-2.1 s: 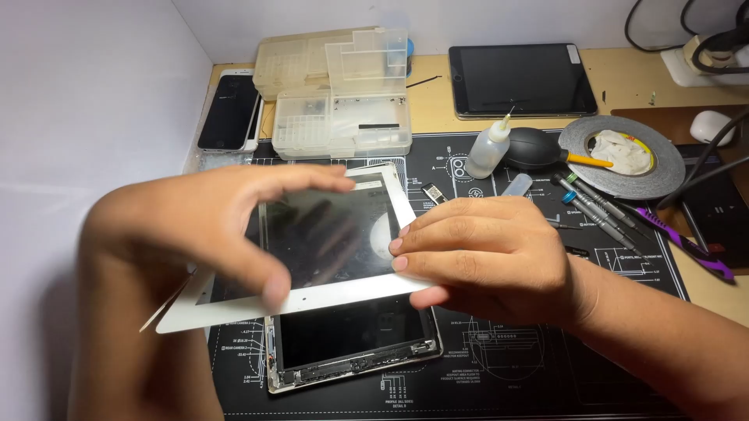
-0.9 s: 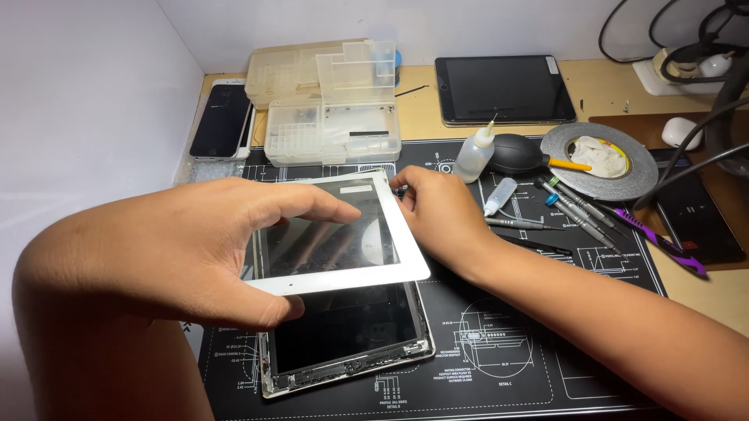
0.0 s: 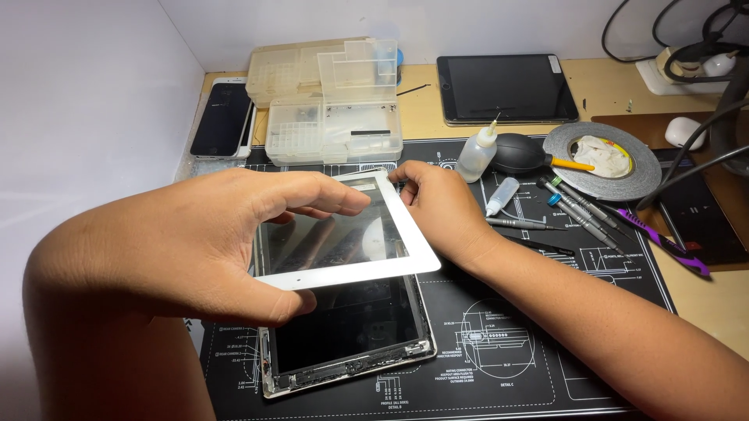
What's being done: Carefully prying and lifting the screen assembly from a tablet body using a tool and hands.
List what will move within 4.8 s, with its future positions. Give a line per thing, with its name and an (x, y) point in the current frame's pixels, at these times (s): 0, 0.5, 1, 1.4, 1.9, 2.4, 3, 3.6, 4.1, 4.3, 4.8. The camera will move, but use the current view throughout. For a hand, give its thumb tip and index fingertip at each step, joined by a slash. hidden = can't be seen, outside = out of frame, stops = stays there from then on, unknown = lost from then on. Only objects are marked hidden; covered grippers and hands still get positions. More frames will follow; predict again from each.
white-framed glass screen panel: (318, 227) (320, 228) (316, 230) (317, 233) (334, 260) (336, 267) stops
left hand: (297, 303)/(364, 212) (300, 307)/(359, 238) (296, 311)/(358, 241) (292, 319)/(355, 245) (307, 363)/(379, 270) (328, 374)/(374, 299) (342, 302)/(340, 293) (244, 187)/(262, 198) (241, 190)/(256, 200) (248, 183)/(258, 205) (220, 195)/(234, 214)
right hand: (405, 199)/(387, 186) (398, 195)/(390, 183) (422, 178)/(399, 180) (412, 158)/(411, 178) (394, 236)/(431, 278) (405, 249)/(424, 273) (403, 259)/(421, 281) (413, 258)/(433, 282) (372, 277)/(431, 279) (363, 312)/(438, 277) (364, 372)/(340, 327)

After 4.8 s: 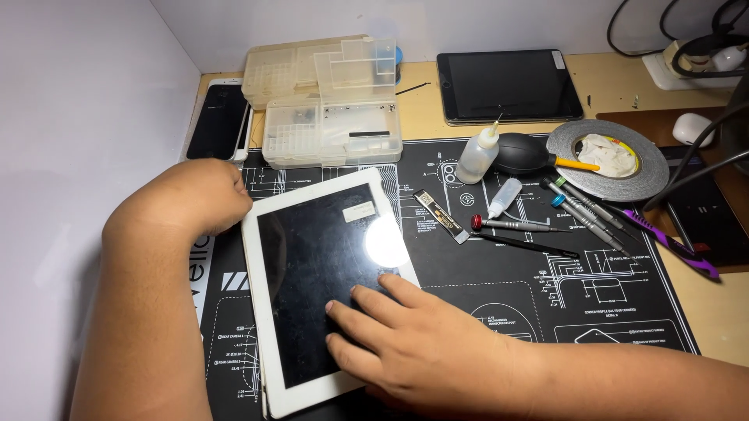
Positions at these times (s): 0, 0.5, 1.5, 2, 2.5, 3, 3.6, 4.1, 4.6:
white-framed glass screen panel: (335, 281) (341, 280) (371, 283) (369, 287) (372, 292) (369, 297) (349, 301) (337, 305) (334, 298)
opened tablet body: (335, 284) (341, 283) (371, 286) (370, 291) (372, 296) (369, 301) (349, 305) (337, 309) (334, 302)
left hand: (215, 202)/(230, 222) (256, 201)/(251, 228) (283, 229)/(268, 257) (269, 244)/(263, 275) (343, 184)/(339, 186) (415, 224)/(394, 217) (363, 227)/(335, 227) (340, 227)/(299, 225) (318, 221)/(287, 236)
right hand: (363, 383)/(338, 338) outside/(288, 420) (315, 414)/(335, 390) (368, 409)/(380, 293) (417, 375)/(499, 340) (419, 363)/(418, 381) (390, 368)/(408, 373) (380, 370)/(397, 371) (368, 363)/(386, 369)

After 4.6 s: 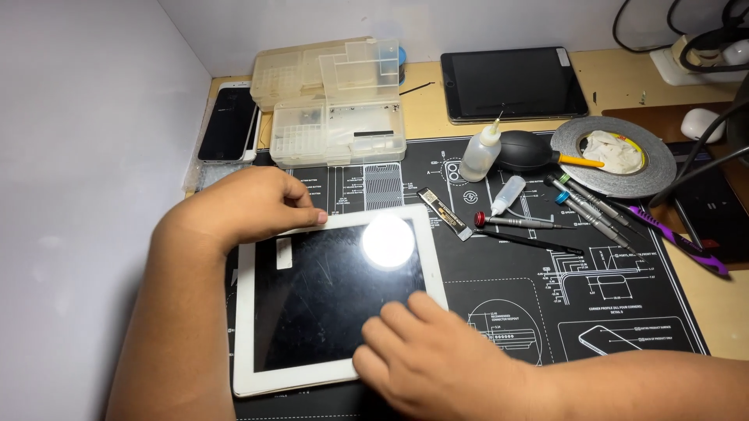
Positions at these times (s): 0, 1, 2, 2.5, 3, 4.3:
white-framed glass screen panel: (339, 292) (343, 266) (342, 250) (338, 254) (337, 261) (341, 263)
opened tablet body: (339, 296) (343, 270) (344, 254) (340, 258) (339, 265) (344, 268)
flat metal pry tool: (445, 214) (445, 214) (432, 186) (329, 407) (338, 399) (321, 417)
left hand: (324, 218)/(294, 233) (304, 220)/(286, 225) (296, 214)/(280, 215) (294, 218)/(274, 213) (295, 225)/(273, 220) (298, 229)/(281, 222)
right hand: (372, 355)/(390, 361) (432, 286)/(425, 277) (445, 198)/(456, 193) (346, 401)/(326, 384) (355, 386)/(338, 381) (338, 409)/(327, 389)

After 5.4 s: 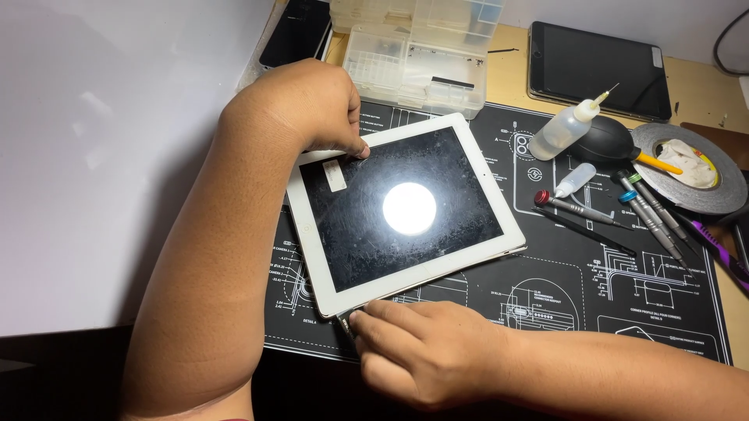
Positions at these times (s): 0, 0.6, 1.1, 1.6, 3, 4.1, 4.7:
left hand: (364, 160)/(346, 148) (366, 160)/(347, 145) (365, 161)/(349, 146) (365, 160)/(347, 148) (365, 161)/(347, 147) (417, 293)/(505, 203) (408, 293)/(495, 186)
right hand: (359, 350)/(378, 350) (364, 348)/(390, 351) (373, 336)/(380, 330) (360, 346)/(384, 354) (348, 347)/(349, 342) (358, 351)/(343, 331) (359, 348)/(327, 322)

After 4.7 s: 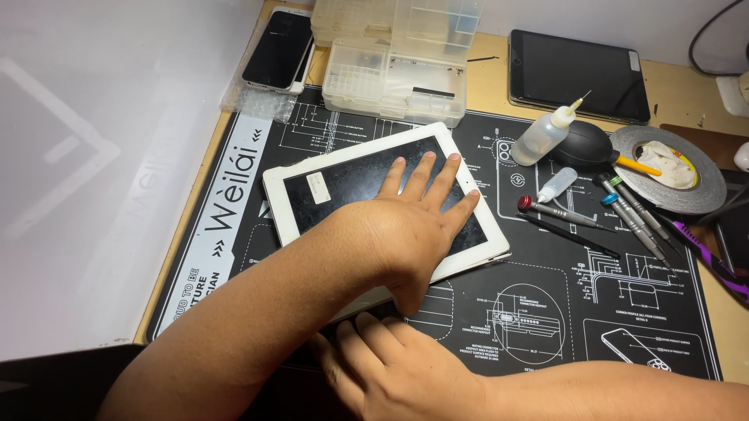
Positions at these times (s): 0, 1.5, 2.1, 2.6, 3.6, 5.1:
left hand: (392, 303)/(476, 194) (473, 283)/(498, 228) (473, 287)/(499, 230) (471, 282)/(496, 242) (474, 290)/(460, 279) (472, 278)/(471, 267)
right hand: (343, 360)/(311, 335) (349, 356)/(329, 336) (350, 356)/(333, 329) (353, 360)/(329, 329) (353, 359)/(351, 359) (358, 356)/(337, 338)

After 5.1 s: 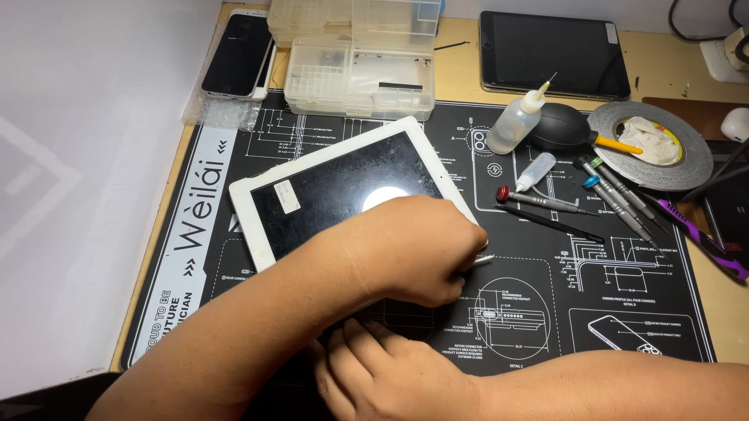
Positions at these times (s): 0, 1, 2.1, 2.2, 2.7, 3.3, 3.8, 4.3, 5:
flat metal pry tool: hidden hidden hidden hidden hidden (371, 336) (390, 333) (383, 331) hidden
left hand: (451, 276)/(451, 264) (409, 273)/(414, 252) (409, 272)/(416, 245) (410, 272)/(416, 245) (414, 269)/(423, 238) (427, 256)/(424, 194) (422, 224)/(415, 188) (402, 231)/(400, 187) (375, 319)/(390, 192)
right hand: (338, 365)/(316, 349) (355, 367)/(335, 327) (362, 367)/(346, 323) (358, 371)/(345, 323) (340, 388)/(345, 324) (355, 379)/(346, 320) (400, 352)/(362, 309) (402, 345)/(391, 318) (405, 348)/(390, 317)

